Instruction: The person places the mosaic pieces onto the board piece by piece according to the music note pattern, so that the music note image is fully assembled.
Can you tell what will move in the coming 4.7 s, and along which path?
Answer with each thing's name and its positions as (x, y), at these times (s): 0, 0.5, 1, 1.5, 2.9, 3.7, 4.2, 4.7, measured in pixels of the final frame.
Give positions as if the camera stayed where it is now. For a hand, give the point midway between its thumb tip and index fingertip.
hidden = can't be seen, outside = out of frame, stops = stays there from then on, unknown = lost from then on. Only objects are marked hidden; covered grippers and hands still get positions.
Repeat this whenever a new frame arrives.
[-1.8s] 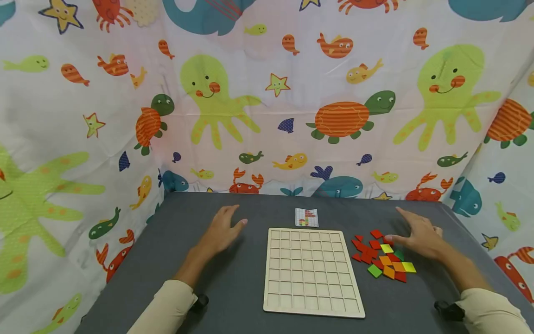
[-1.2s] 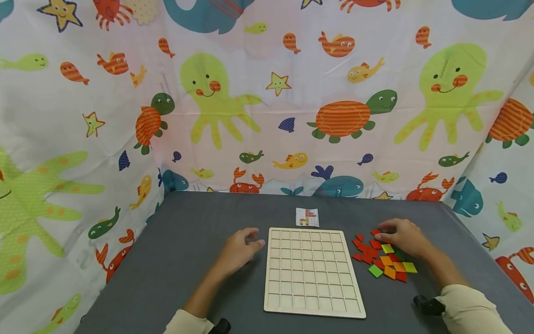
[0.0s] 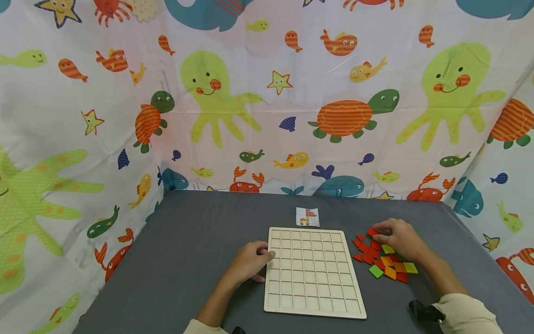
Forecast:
red square tile: (372, 232) (354, 232) (333, 232) (317, 232) (305, 235) stops
right hand: (372, 233) (354, 233) (334, 231) (319, 231) (308, 234) (321, 229) (335, 229) (350, 230)

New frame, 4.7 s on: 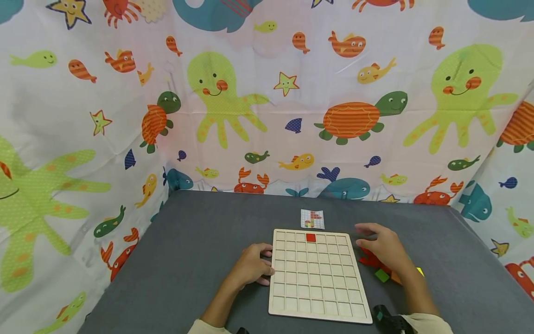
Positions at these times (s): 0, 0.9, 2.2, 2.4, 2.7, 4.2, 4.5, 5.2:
red triangle tile: hidden (363, 246) (359, 244) (356, 242) (348, 241) (322, 236) stops
right hand: (356, 233) (361, 242) (356, 245) (352, 242) (345, 242) (321, 238) stops

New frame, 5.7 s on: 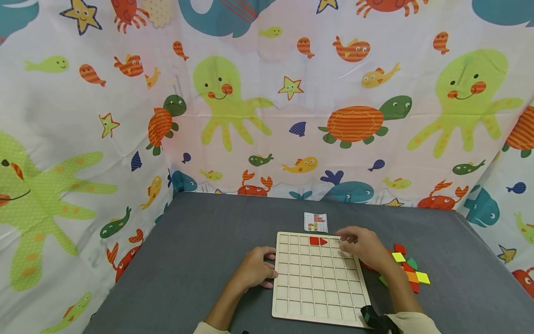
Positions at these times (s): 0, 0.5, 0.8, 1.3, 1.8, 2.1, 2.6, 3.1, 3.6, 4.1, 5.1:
red square tile: (385, 252) (385, 252) (385, 252) (385, 252) (385, 252) (382, 250) (381, 249) (381, 247) (368, 245) (353, 244) (330, 247)
right hand: (338, 240) (354, 240) (367, 241) (385, 246) (388, 247) (383, 246) (379, 246) (380, 246) (367, 244) (351, 243) (329, 245)

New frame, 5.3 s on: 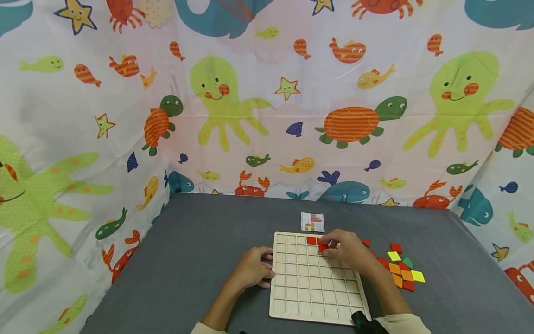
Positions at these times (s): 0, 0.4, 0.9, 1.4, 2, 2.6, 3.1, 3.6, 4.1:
red square tile: (323, 248) (318, 248) (313, 249) stops
right hand: (323, 246) (319, 247) (313, 247) (313, 247) (323, 243) (358, 240) (387, 243) (397, 246) (398, 248)

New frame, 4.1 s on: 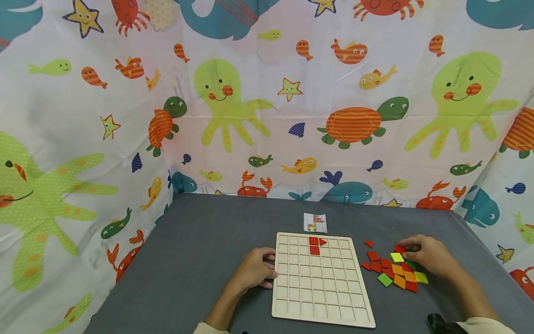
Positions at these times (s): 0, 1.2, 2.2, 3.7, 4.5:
red square tile: (400, 249) (382, 246) (345, 245) (325, 251) (324, 250)
right hand: (401, 249) (380, 248) (345, 244) (326, 249) (324, 248)

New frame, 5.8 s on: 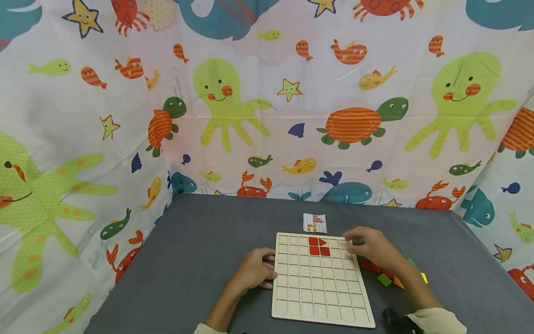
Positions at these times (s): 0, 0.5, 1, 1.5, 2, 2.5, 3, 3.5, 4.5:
red triangle tile: (369, 243) (369, 243) (369, 243) (369, 243) (370, 244) (366, 244) (353, 243) (341, 245) (334, 251)
right hand: (344, 242) (363, 244) (371, 244) (369, 243) (368, 245) (363, 245) (350, 245) (338, 246) (332, 251)

